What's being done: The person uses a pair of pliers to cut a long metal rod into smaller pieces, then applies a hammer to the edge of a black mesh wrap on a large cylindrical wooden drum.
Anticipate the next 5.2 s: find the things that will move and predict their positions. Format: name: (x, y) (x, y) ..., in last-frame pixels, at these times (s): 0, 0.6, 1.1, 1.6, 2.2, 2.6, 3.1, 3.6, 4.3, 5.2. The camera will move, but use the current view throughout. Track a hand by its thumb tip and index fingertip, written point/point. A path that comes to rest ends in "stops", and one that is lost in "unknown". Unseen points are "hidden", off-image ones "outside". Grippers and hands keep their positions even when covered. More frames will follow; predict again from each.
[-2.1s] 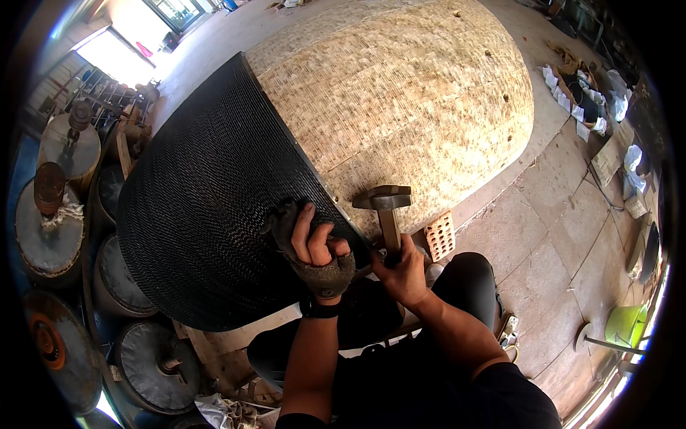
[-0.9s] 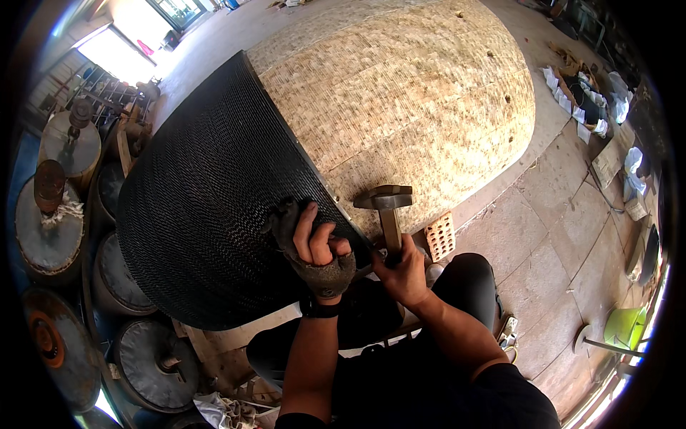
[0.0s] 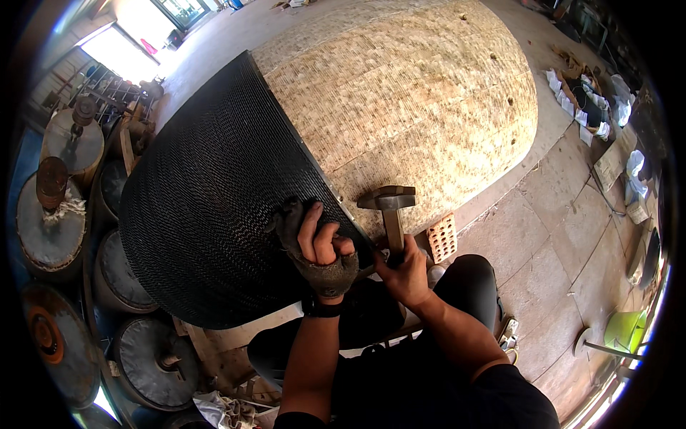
hammer with wooden handle: (390, 217) (390, 217) (390, 217) (429, 214) (484, 274) (474, 279) (463, 285) (451, 291) hidden hidden
long screwdriver with black and yellow handle: hidden hidden hidden hidden hidden hidden hidden (459, 308) hidden (453, 251)
left hand: (340, 234)/(335, 225) (348, 237)/(335, 225) (338, 233)/(335, 224) (338, 230)/(333, 222) (324, 234)/(321, 226) (322, 235)/(317, 229) (325, 226)/(321, 217) (311, 227)/(296, 223) (330, 224)/(324, 214) (371, 230)/(337, 221)
right hand: (374, 253)/(388, 244) (374, 254)/(387, 244) (378, 254)/(389, 243) (408, 254)/(415, 246) (479, 290)/(484, 290) (471, 326)/(475, 322) (461, 321)/(466, 315) (445, 316)/(451, 311) (454, 322)/(459, 313) (470, 275)/(477, 261)

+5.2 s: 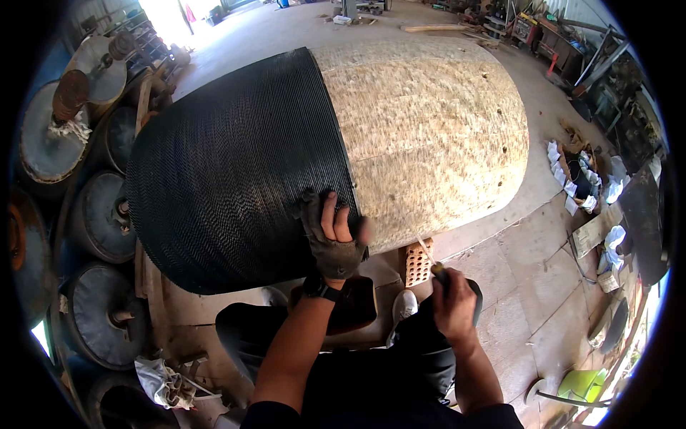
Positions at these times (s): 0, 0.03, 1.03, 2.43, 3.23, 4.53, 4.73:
long screwdriver with black and yellow handle: (432, 261) (414, 244) (401, 233) (385, 221) (379, 225) (364, 227) (362, 227)
long narrow black strip: hidden hidden (362, 232) (353, 223) (353, 223) (354, 206) (356, 207)
left hand: (368, 224)/(342, 208) (368, 224)/(342, 209) (364, 252)/(348, 238) (371, 255)/(370, 242) (384, 256)/(380, 247) (364, 241)/(362, 223) (364, 220)/(347, 203)
right hand: (443, 285)/(451, 273) (432, 281)/(442, 269) (425, 257)/(425, 238) (408, 245)/(409, 225) (398, 251)/(401, 230) (379, 260)/(375, 233) (378, 260)/(374, 235)

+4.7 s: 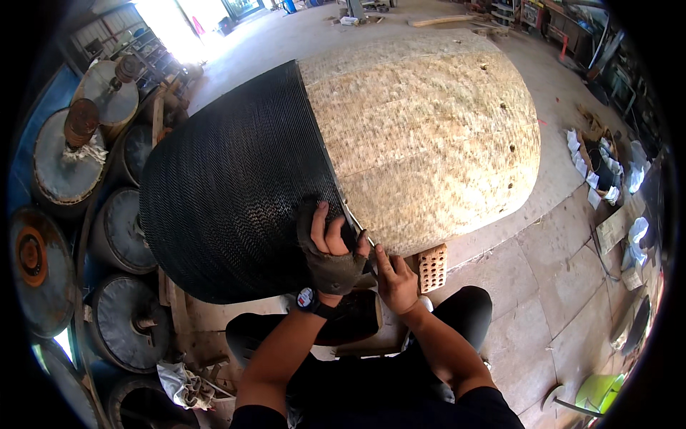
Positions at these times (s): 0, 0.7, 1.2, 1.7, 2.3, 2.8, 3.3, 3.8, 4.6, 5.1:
long screwdriver with black and yellow handle: (368, 237) (376, 245) (377, 247) (393, 251) (387, 231) (380, 228) (379, 229) (376, 228) (525, 250) (492, 314)
long narrow black strip: (352, 221) (353, 231) (353, 232) (353, 226) (353, 224) (354, 226) (356, 229) (359, 238) (334, 242) (309, 255)
left hand: (362, 234)/(342, 218) (357, 248)/(346, 240) (366, 247)/(356, 238) (362, 240)/(357, 239) (365, 241)/(360, 239) (365, 243)/(357, 240) (365, 246)/(359, 244) (372, 254)/(367, 251) (346, 248)/(345, 239) (313, 253)/(312, 245)
right hand: (385, 270)/(379, 246) (389, 278)/(383, 255) (388, 277)/(382, 256) (399, 276)/(393, 254) (413, 260)/(396, 233) (408, 259)/(394, 232) (406, 255)/(393, 230) (403, 253)/(392, 228) (505, 269)/(516, 259) (470, 339)/(476, 335)

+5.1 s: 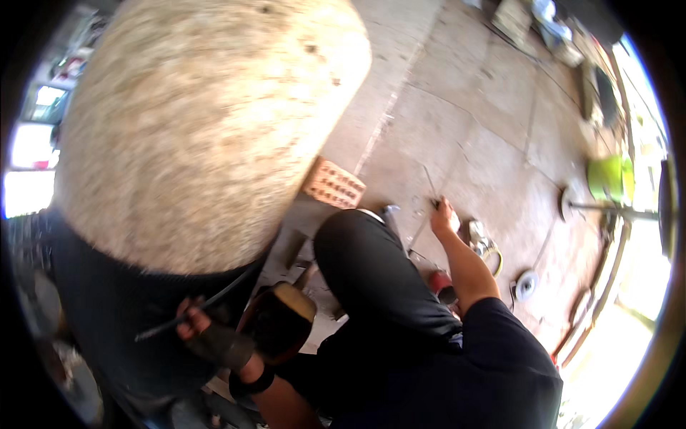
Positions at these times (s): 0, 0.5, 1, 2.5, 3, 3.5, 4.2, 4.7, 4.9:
long screwdriver with black and yellow handle: (433, 193) (450, 189) stops
dark-handled pliers: hidden (440, 221) (441, 215) (176, 203) (188, 215) (187, 227) (190, 225) (187, 228) (186, 233)
long narrow black strip: (188, 315) (179, 318) (172, 340) (191, 295) (188, 293) (191, 288) stops
left hand: (188, 310)/(186, 298) (170, 320)/(167, 307) (181, 330)/(172, 323) (208, 292)/(187, 294) (207, 292)/(187, 293) (214, 290)/(192, 289) (216, 287)/(190, 288) (210, 288)/(192, 289) (210, 287)/(192, 288)
right hand: (437, 210)/(441, 201) (393, 248)/(399, 243) (444, 227)/(448, 219) (199, 202)/(181, 191) (222, 224)/(208, 225) (225, 251)/(208, 240) (229, 257)/(207, 236) (220, 266)/(204, 240) (223, 269)/(203, 246)

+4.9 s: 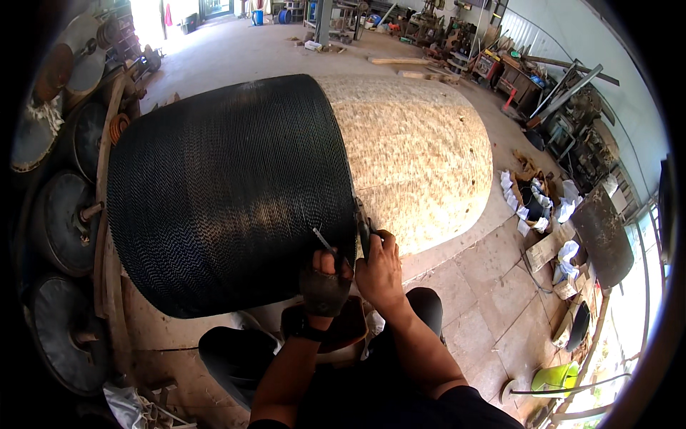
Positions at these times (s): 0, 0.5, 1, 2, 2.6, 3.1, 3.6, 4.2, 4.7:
dark-handled pliers: (363, 225) (361, 220) (379, 218) (369, 220) (447, 216) (477, 367) (416, 410) (445, 311) (437, 253)
long narrow black strip: (331, 250) (329, 250) (331, 250) (329, 251) (331, 253) (317, 269) (320, 270) (349, 277) (335, 289)
left hand: (340, 263)/(335, 251) (339, 262)/(335, 252) (342, 261)/(334, 251) (343, 263)/(334, 254) (344, 264)/(336, 252) (332, 270)/(327, 261) (334, 268)/(325, 261) (370, 285)/(364, 276) (357, 293)/(348, 287)
right hand: (366, 260)/(371, 240) (361, 255)/(369, 238) (387, 250)/(379, 242) (381, 248)/(379, 231) (441, 254)/(435, 234) (470, 382)/(476, 372) (414, 420)/(418, 413) (431, 322)/(442, 313) (424, 262)/(433, 259)

